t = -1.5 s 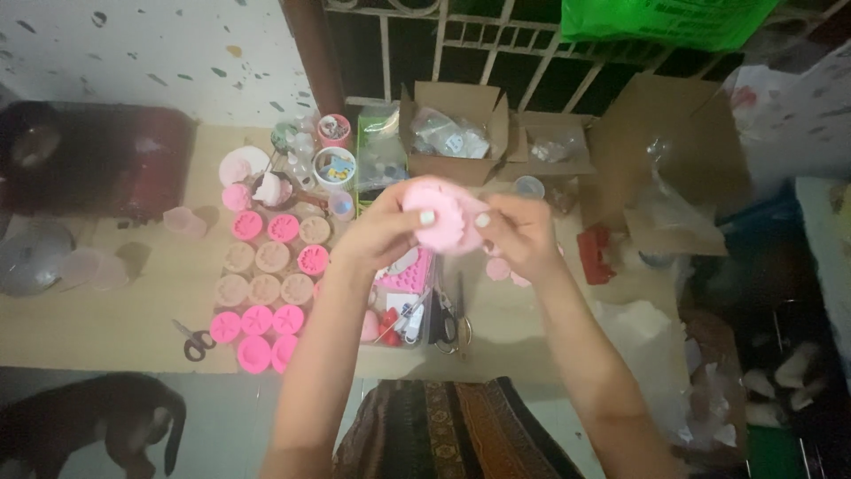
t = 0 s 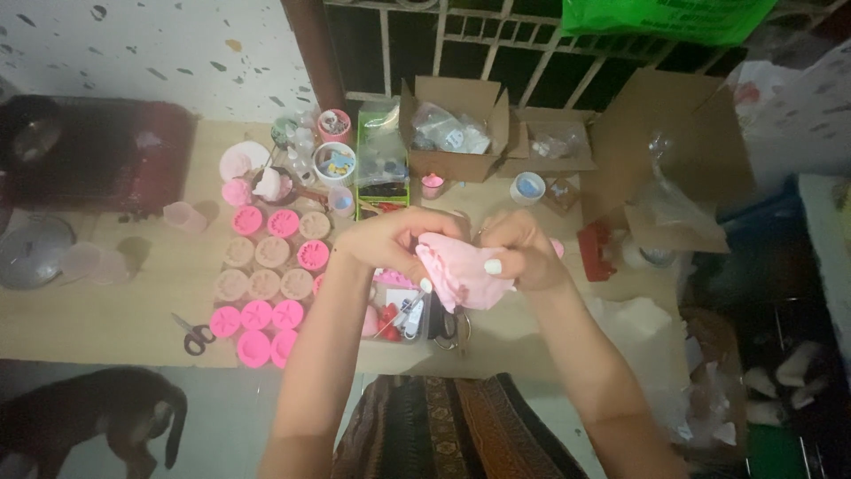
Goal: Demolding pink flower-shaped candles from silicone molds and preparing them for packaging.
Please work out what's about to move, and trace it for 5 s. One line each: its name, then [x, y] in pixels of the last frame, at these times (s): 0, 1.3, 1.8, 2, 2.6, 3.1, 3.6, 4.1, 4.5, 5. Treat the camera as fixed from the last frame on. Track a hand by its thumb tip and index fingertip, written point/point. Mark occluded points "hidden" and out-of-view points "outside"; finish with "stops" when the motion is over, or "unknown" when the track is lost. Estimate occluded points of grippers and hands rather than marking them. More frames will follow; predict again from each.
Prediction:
pale pink silicone mold: [460, 271] [447, 239] [449, 243] [452, 237] [448, 238] [443, 238] [439, 238] [434, 241] [439, 260] [440, 262]
pink flower-shaped candle: hidden hidden [449, 238] [454, 233] [465, 240] [462, 245] [460, 250] [463, 254] [474, 266] [476, 267]
left hand: [426, 294]/[456, 261] [424, 236]/[437, 216] [428, 236]/[433, 232] [430, 234]/[430, 222] [445, 256]/[441, 233] [450, 252]/[416, 221] [439, 250]/[413, 231] [437, 251]/[406, 228] [440, 266]/[414, 231] [437, 263]/[421, 229]
right hand: [493, 267]/[519, 264] [475, 232]/[477, 240] [480, 233]/[481, 231] [481, 219]/[486, 215] [456, 269]/[468, 206] [459, 275]/[461, 214] [455, 276]/[457, 220] [459, 284]/[460, 219] [471, 297]/[468, 233] [471, 299]/[470, 231]

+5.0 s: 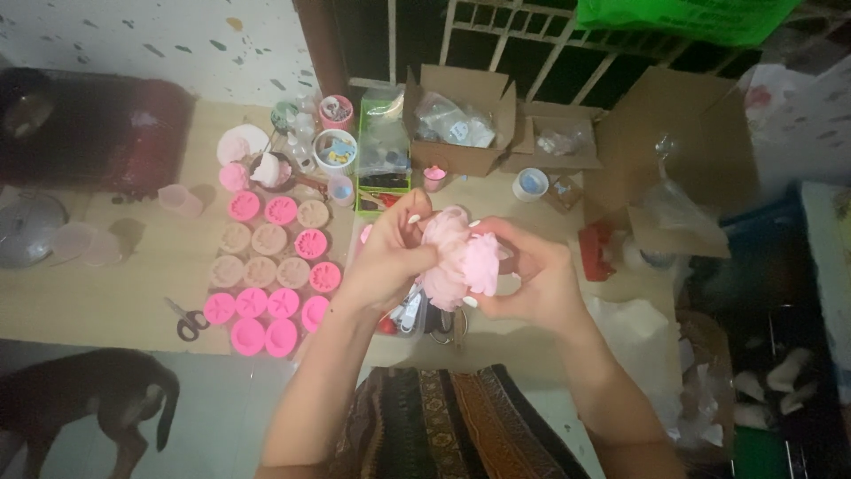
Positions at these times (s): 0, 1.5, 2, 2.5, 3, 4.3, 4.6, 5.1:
pale pink silicone mold: [444, 257] [424, 275] [366, 247] [316, 274] [312, 283] [170, 356] [146, 300] [112, 268]
pink flower-shaped candle: [480, 263] [491, 293] [505, 250] [582, 213] [546, 294] [492, 283] stops
left hand: [440, 258]/[426, 223] [421, 258]/[446, 222] [344, 250]/[333, 232] [307, 285]/[301, 272] [292, 292]/[295, 275] [173, 382]/[182, 373] [149, 317]/[147, 321] [130, 303]/[108, 311]
right hand: [473, 295]/[476, 227] [481, 329]/[480, 256] [529, 267]/[497, 225] [601, 222]/[588, 209] [555, 302]/[550, 295] [395, 247]/[397, 238] [363, 231]/[362, 230] [363, 197]/[365, 185]

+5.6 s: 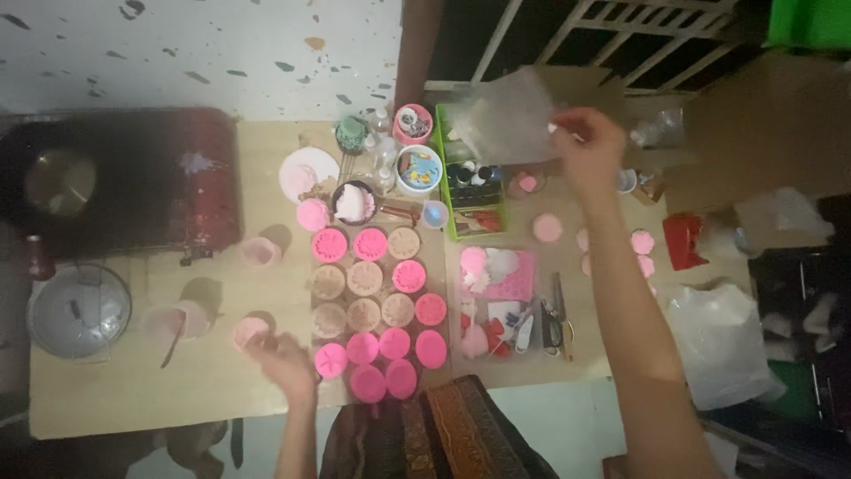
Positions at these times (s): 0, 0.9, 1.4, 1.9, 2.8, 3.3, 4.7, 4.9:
clear plastic bag of wicks: [503, 117] [478, 287] [474, 250] [517, 261] [486, 230] [461, 231] [389, 207] [380, 218]
left hand: [285, 337]/[268, 333] [459, 307]/[460, 309] [506, 320]/[495, 309] [437, 267]/[450, 250] [419, 239]/[416, 225] [446, 258]/[427, 242] [388, 258]/[382, 240] [380, 256]/[377, 236]
right hand: [558, 136]/[559, 120] [493, 305]/[498, 302] [492, 274]/[487, 242] [541, 279]/[533, 259] [493, 275]/[516, 244] [483, 275]/[482, 252] [494, 179]/[497, 178] [474, 128]/[478, 127]

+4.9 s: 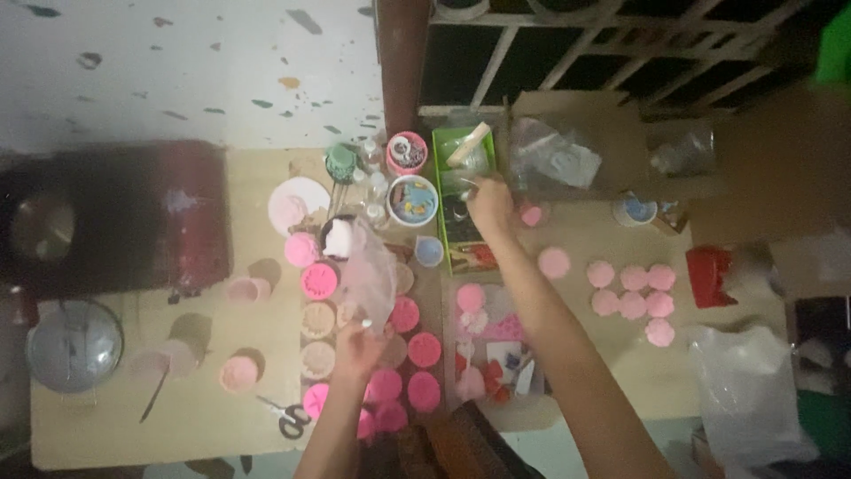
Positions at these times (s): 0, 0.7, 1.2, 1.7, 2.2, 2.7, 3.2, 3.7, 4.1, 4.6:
clear plastic bag of wicks: [367, 277] [330, 273] [353, 252] [414, 221] [415, 241] [447, 234] [460, 116] [468, 156] [459, 172] [459, 172]
left hand: [363, 324]/[362, 300] [333, 311]/[341, 294] [358, 295]/[354, 281] [409, 258]/[399, 240] [357, 265]/[369, 200] [380, 226]/[396, 229] [319, 237]/[310, 204] [285, 384]/[290, 371] [296, 440]/[316, 446] [442, 455]/[442, 438]
right hand: [468, 186]/[473, 185] [466, 140]/[475, 139] [467, 204]/[465, 200] [431, 253]/[415, 217] [468, 233]/[453, 218] [492, 205]/[484, 206] [478, 132]/[486, 134] [461, 167]/[478, 152] [449, 192]/[450, 191] [432, 421]/[416, 410]

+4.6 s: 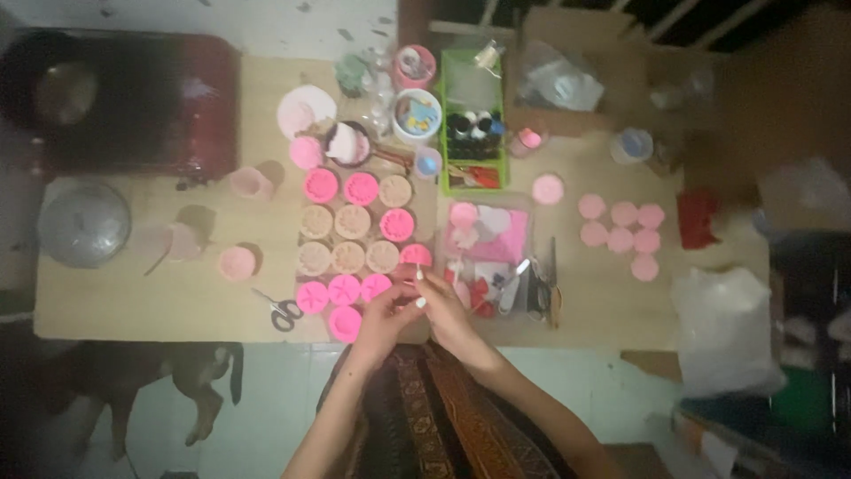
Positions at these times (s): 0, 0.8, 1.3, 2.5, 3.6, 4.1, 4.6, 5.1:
small black-handled scissors: [281, 311] [281, 311] [281, 311] [293, 315] [255, 297] [259, 306] [276, 307] [319, 309]
white candle wick with metal tab: [419, 282] [432, 319] [198, 302] [123, 243] [163, 258] [115, 292] [147, 288] [270, 282]
left hand: [422, 307]/[424, 296] [423, 323]/[429, 312] [188, 292]/[194, 289] [119, 242]/[127, 231] [150, 268]/[164, 254] [109, 291]/[145, 259] [144, 284]/[177, 259] [267, 279]/[271, 268]
right hand: [416, 279]/[401, 272] [460, 285]/[452, 285] [376, 286]/[379, 289] [283, 320]/[286, 300] [246, 326]/[245, 320] [243, 333]/[250, 336] [261, 332]/[270, 332] [311, 318]/[316, 333]

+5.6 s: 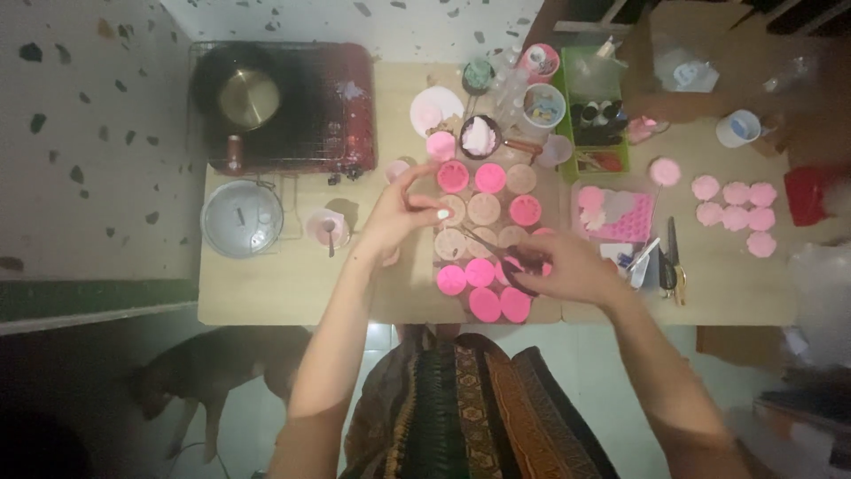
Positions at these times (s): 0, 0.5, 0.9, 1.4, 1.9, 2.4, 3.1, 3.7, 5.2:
small black-handled scissors: [500, 254] [507, 257] [511, 250] [516, 251] [517, 252] [589, 265] [593, 288] [620, 215] [567, 229]
white candle wick with metal tab: [443, 226] [456, 219] [459, 217] [456, 222] [458, 218] hidden hidden hidden hidden
left hand: [443, 217]/[439, 168] [460, 202]/[467, 143] [455, 233]/[470, 205] [447, 227]/[475, 199] [453, 230]/[480, 198] [486, 120]/[490, 91] [584, 6]/outside [414, 164]/[412, 148] [432, 254]/[419, 246]
right hand: [514, 275]/[509, 251] [526, 269]/[549, 257] [530, 263]/[540, 253] [538, 261]/[531, 253] [532, 264]/[533, 264] [588, 265]/[576, 274] [577, 304]/[584, 309] [594, 232]/[606, 231] [442, 250]/[439, 252]

